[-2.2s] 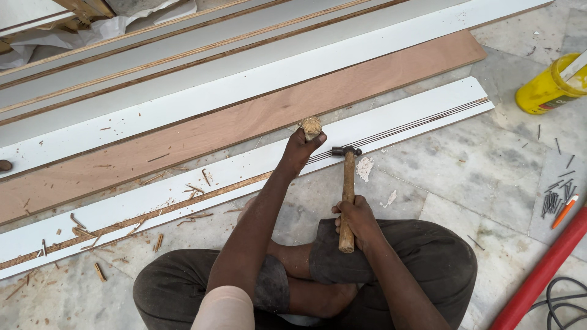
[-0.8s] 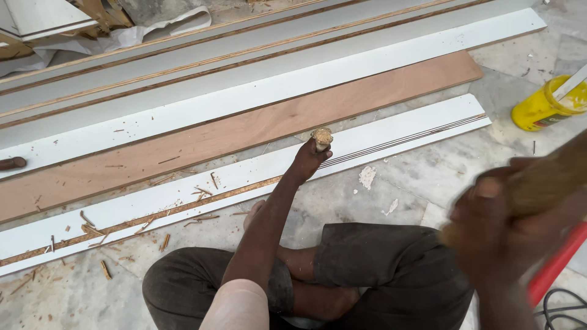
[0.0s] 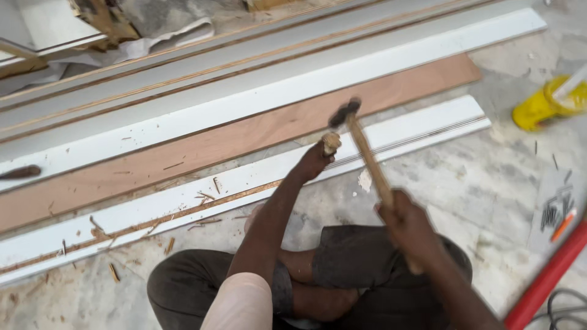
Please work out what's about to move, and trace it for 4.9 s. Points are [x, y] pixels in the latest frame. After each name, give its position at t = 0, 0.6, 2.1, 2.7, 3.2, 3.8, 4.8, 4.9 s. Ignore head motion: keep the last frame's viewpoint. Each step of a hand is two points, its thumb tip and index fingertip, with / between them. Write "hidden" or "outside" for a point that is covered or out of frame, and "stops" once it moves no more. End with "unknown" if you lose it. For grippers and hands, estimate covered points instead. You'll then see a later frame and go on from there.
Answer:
ball-peen hammer with wooden handle: [374, 174] [455, 141] [402, 180] [396, 180] [393, 180] [383, 183] [406, 162] [381, 184]
narrow chisel with pale wooden handle and green band: [329, 149] [336, 153] [320, 153] [316, 156] [319, 154] [324, 156] [335, 155] [336, 155]
left hand: [334, 161]/[332, 147] [330, 164]/[330, 158] [323, 160]/[319, 152] [321, 161]/[314, 157] [321, 161]/[316, 153] [324, 164]/[321, 154] [330, 163]/[331, 156] [329, 164]/[331, 156]
right hand: [380, 205]/[387, 204] [416, 185]/[422, 182] [388, 203]/[389, 201] [384, 204]/[387, 202] [383, 206]/[385, 204] [378, 210]/[383, 210] [389, 191]/[391, 192] [376, 202]/[381, 206]

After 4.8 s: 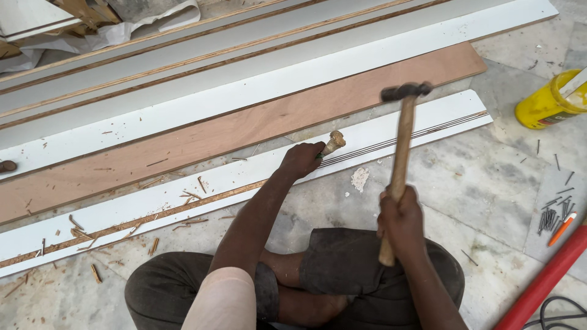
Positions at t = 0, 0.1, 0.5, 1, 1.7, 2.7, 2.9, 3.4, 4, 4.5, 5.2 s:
ball-peen hammer with wooden handle: [400, 165] [372, 187] [365, 191] [352, 201] [377, 184] [359, 196] [389, 176] [371, 189] [385, 182] [385, 178] [377, 182]
narrow chisel with pale wooden handle and green band: [326, 151] [326, 151] [323, 158] [304, 166] [313, 152] [315, 157] [317, 156] [309, 157] [298, 150] [312, 151] [315, 151]
left hand: [320, 160]/[321, 152] [319, 161]/[321, 152] [318, 163]/[322, 155] [297, 169]/[301, 163] [310, 161]/[308, 156] [310, 164]/[311, 159] [310, 165]/[310, 161] [298, 167]/[302, 162] [299, 160]/[296, 148] [310, 160]/[310, 152] [310, 160]/[311, 154]
right hand: [380, 196]/[383, 196] [367, 206]/[372, 211] [361, 210]/[367, 214] [348, 222]/[353, 228] [363, 207]/[364, 207] [353, 216]/[357, 219] [364, 208]/[368, 212] [355, 212]/[357, 213] [368, 207]/[368, 204] [367, 201]/[368, 199] [360, 210]/[362, 210]

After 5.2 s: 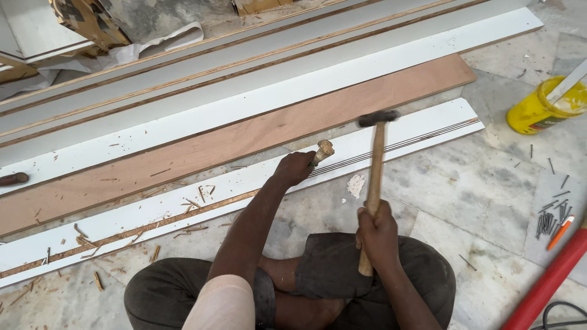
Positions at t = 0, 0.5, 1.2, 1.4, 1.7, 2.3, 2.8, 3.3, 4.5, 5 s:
ball-peen hammer with wooden handle: [374, 185] [353, 201] [385, 180] [367, 191] [375, 184] [400, 178] [359, 197] [354, 196] [372, 180] [350, 195]
narrow chisel with pale wooden handle and green band: [316, 159] [310, 165] [313, 161] [314, 162] [314, 164] [312, 161] [314, 160] [310, 168] [291, 159] [295, 163]
left hand: [312, 167]/[313, 161] [304, 167]/[308, 164] [310, 169]/[309, 162] [309, 169]/[309, 162] [309, 172]/[309, 165] [309, 172]/[306, 165] [312, 171]/[310, 164] [302, 174]/[304, 168] [299, 165]/[296, 158] [303, 166]/[299, 160]
right hand: [359, 212]/[361, 212] [349, 219]/[351, 224] [369, 204]/[370, 201] [355, 214]/[357, 216] [359, 213]/[362, 213] [380, 205]/[383, 198] [355, 220]/[355, 219] [350, 215]/[352, 215] [360, 211]/[363, 202] [346, 220]/[353, 212]

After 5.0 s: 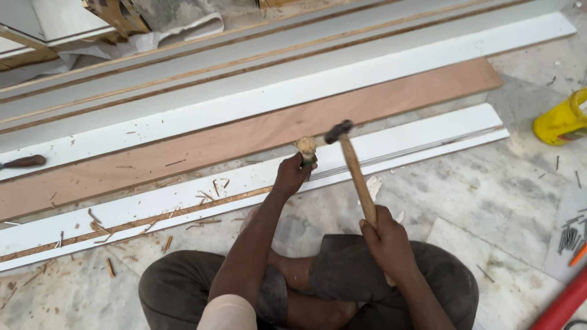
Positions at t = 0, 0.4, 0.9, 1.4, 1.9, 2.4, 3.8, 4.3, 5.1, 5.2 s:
ball-peen hammer with wooden handle: [364, 194] [367, 194] [393, 189] [395, 183] [388, 189] [382, 201] [338, 143] stops
narrow chisel with pale wooden handle and green band: [307, 159] [326, 158] [337, 155] [323, 164] [290, 155] [221, 177] [339, 172] [308, 179] [317, 179] [302, 183]
left hand: [315, 162]/[311, 156] [329, 162]/[326, 154] [335, 163]/[334, 156] [316, 170]/[317, 167] [300, 162]/[298, 158] [232, 185]/[231, 182] [330, 183]/[333, 170] [303, 186]/[305, 180] [308, 185]/[308, 181] [295, 191]/[295, 186]
right hand: [360, 220]/[368, 212] [361, 223]/[366, 219] [375, 214]/[375, 215] [374, 212]/[375, 210] [372, 211]/[373, 212] [372, 216]/[373, 217] [351, 175]/[343, 167] [330, 181]/[315, 176] [330, 178]/[320, 174] [319, 180]/[307, 177]

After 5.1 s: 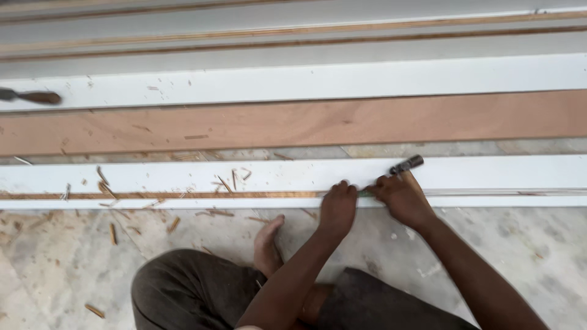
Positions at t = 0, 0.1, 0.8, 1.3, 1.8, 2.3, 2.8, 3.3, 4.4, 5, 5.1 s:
narrow chisel with pale wooden handle and green band: [361, 193] [342, 193] [352, 192] [355, 192] [317, 191] [304, 196] [309, 191] [272, 189] [252, 190] [273, 190] [268, 185]
left hand: [350, 198]/[351, 194] [333, 200]/[334, 195] [343, 199]/[345, 192] [346, 198]/[350, 189] [310, 192]/[311, 189] [299, 209]/[297, 198] [329, 227]/[310, 197] [230, 198]/[223, 191] [182, 201]/[133, 198] stops
right hand: [377, 197]/[366, 188] [363, 196]/[351, 187] [378, 196]/[361, 188] [380, 197]/[364, 189] [328, 196]/[320, 186] [315, 201]/[305, 194] [331, 199]/[313, 187] [294, 193]/[284, 186] [275, 193]/[253, 186] [292, 193]/[270, 185] [295, 190]/[270, 182]

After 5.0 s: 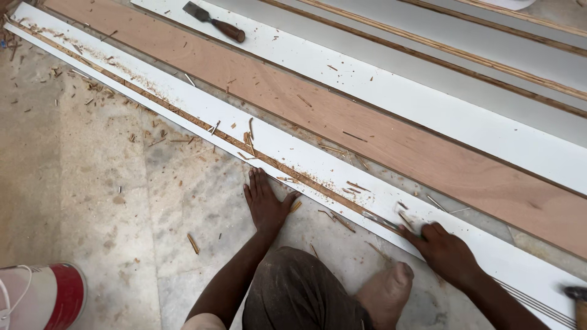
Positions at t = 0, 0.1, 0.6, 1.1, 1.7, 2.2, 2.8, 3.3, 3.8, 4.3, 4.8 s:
narrow chisel with pale wooden handle and green band: [394, 227] [392, 219] [373, 218] [383, 223] [319, 190] [328, 192] [374, 216] [348, 204] [311, 179] [292, 164] [328, 188]
left hand: [297, 191]/[258, 168] [298, 190]/[258, 168] [297, 191]/[258, 168] [295, 187]/[258, 165] [297, 192]/[257, 169] [295, 193]/[258, 170] [297, 192]/[260, 171] [293, 197]/[264, 174] [293, 200]/[273, 176] stops
right hand: [416, 243]/[393, 221] [421, 241]/[396, 219] [395, 234]/[374, 211] [410, 242]/[389, 221] [341, 202]/[322, 186] [345, 207]/[330, 191] [399, 233]/[378, 213] [368, 222]/[352, 204] [323, 192]/[315, 180] [308, 180]/[297, 166] [349, 205]/[334, 187]

